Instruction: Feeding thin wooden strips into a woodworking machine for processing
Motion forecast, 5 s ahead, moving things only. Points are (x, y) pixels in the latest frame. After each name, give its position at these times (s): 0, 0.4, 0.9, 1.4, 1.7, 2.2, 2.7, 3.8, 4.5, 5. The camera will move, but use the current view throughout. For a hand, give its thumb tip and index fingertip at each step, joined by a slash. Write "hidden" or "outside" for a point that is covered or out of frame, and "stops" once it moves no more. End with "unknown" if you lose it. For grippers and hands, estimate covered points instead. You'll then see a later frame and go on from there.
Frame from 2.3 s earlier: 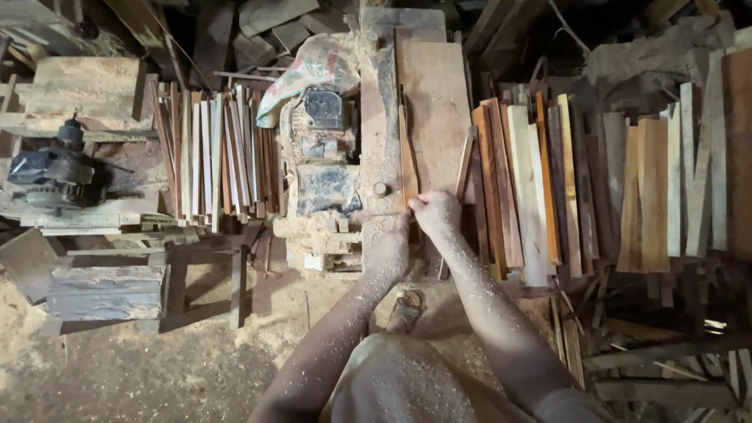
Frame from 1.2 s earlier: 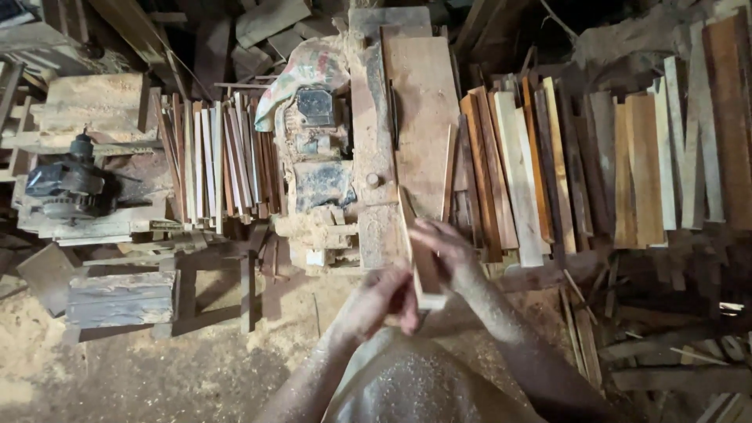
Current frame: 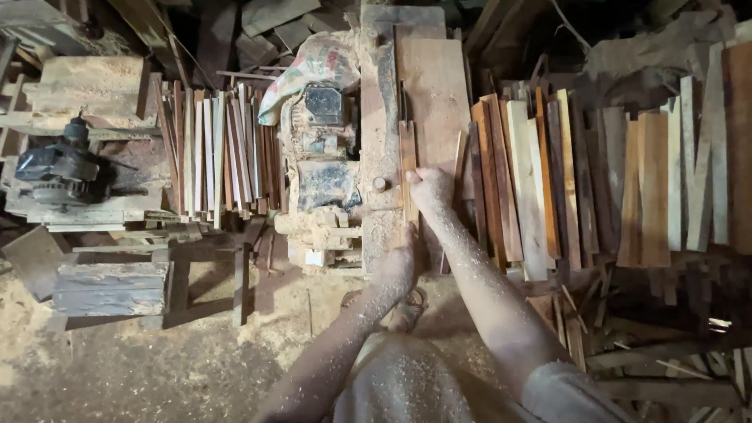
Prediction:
brown wooden strip: (409, 179) (409, 149) (404, 123) (415, 216) (446, 179) (448, 189) (368, 172) (178, 142) hidden hidden
thin tan wooden stick: (458, 167) (458, 167) (458, 167) (458, 167) (458, 167) (465, 191) (397, 179) (193, 133) hidden hidden
narrow wooden offcut: hidden hidden hidden hidden (481, 179) (493, 172) (490, 181) (490, 181) (490, 181) (498, 163)
left hand: (416, 267)/(410, 242) (422, 238)/(415, 198) (412, 206)/(405, 172) (429, 288)/(421, 280) (454, 256)/(440, 246) (463, 245)/(449, 250) (386, 247)/(380, 247) (207, 185)/(200, 174) (379, 211)/(379, 197) (489, 219)/(482, 209)
right hand: (405, 177)/(414, 174) (408, 189)/(415, 184) (405, 165)/(409, 163) (427, 269)/(425, 264) (468, 229)/(476, 228) (470, 229)/(484, 237) (398, 247)/(403, 255) (206, 190)/(208, 180) (397, 202)/(403, 181) (492, 203)/(502, 207)

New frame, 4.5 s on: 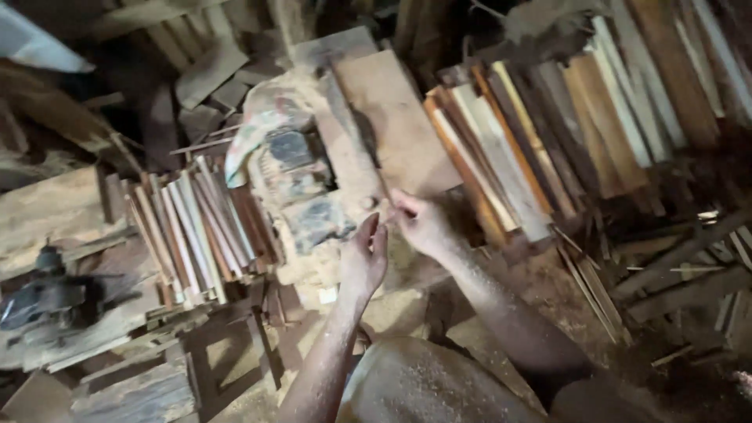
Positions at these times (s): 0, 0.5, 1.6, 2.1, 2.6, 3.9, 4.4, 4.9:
narrow wooden offcut: (472, 168) (473, 147) hidden hidden hidden hidden hidden hidden
pale wooden board: hidden hidden hidden (487, 134) (417, 254) (410, 223) (398, 192) (378, 150)
left hand: (383, 229)/(377, 215) (482, 200)/(472, 193) (543, 158)/(541, 152) (512, 180)/(487, 169) (439, 252)/(442, 246) (447, 320)/(423, 281) (428, 289)/(418, 237) (411, 239)/(404, 199)
right hand: (396, 214)/(394, 193) (479, 185)/(489, 185) (547, 162)/(553, 165) (503, 210)/(509, 194) (440, 258)/(434, 233) (400, 206)/(404, 198) (396, 188)/(398, 183) (393, 188)/(397, 181)

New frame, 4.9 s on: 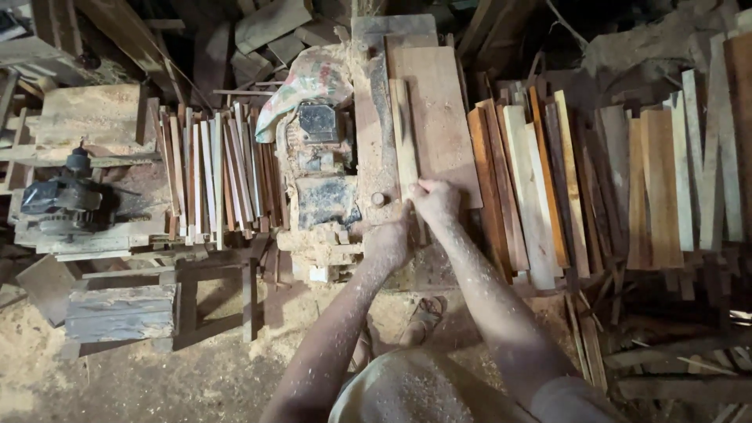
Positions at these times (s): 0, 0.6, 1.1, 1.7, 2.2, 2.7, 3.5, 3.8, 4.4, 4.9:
pale wooden board: (404, 147) (428, 272) (440, 242) (414, 227) (412, 205) (408, 162) (461, 236) (481, 217) (416, 247) (411, 221)
thin pale wooden strip: hidden hidden hidden hidden hidden hidden (448, 229) (480, 177) (468, 192) (468, 192)
left hand: (410, 245)/(415, 203) (434, 333)/(433, 349) (441, 325)/(438, 324) (438, 346)/(425, 318) (421, 320)/(419, 265) (419, 273)/(412, 225) (451, 308)/(442, 301) (476, 262)/(467, 258) (432, 330)/(429, 325) (411, 313)/(424, 293)
right hand: (408, 189)/(415, 183) (443, 282)/(438, 264) (439, 224)/(443, 211) (406, 223)/(414, 215) (408, 194)/(414, 188) (409, 204)/(418, 195) (462, 250)/(470, 238) (463, 233)/(485, 218) (403, 236)/(415, 227) (403, 206)/(404, 205)

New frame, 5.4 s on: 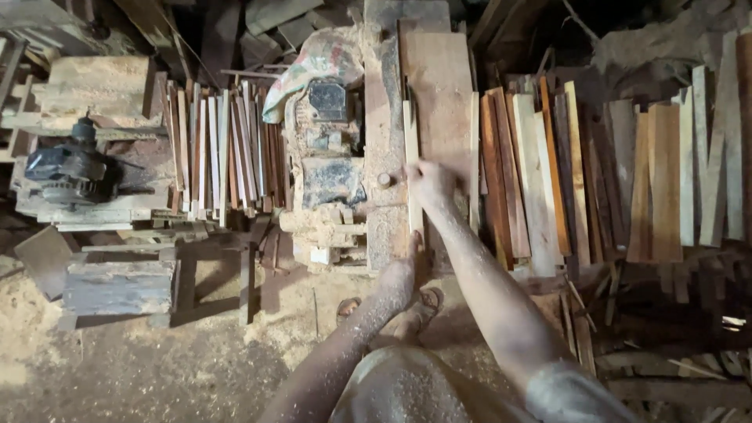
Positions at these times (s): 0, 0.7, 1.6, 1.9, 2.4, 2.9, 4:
pale wooden board: (412, 167) (407, 118) (445, 172) (417, 219) (412, 196) (411, 163) (423, 224)
left hand: (410, 274)/(419, 233) (410, 223)/(411, 178) (429, 281)/(420, 259) (443, 313)/(435, 312) (430, 299)/(417, 267) (418, 278)/(417, 224) (414, 297)/(419, 303)
right hand: (403, 172)/(407, 171) (409, 162)/(412, 160) (437, 190)/(435, 183) (413, 218)/(419, 212) (407, 198)/(413, 192) (412, 200)/(416, 194) (453, 235)/(465, 230)

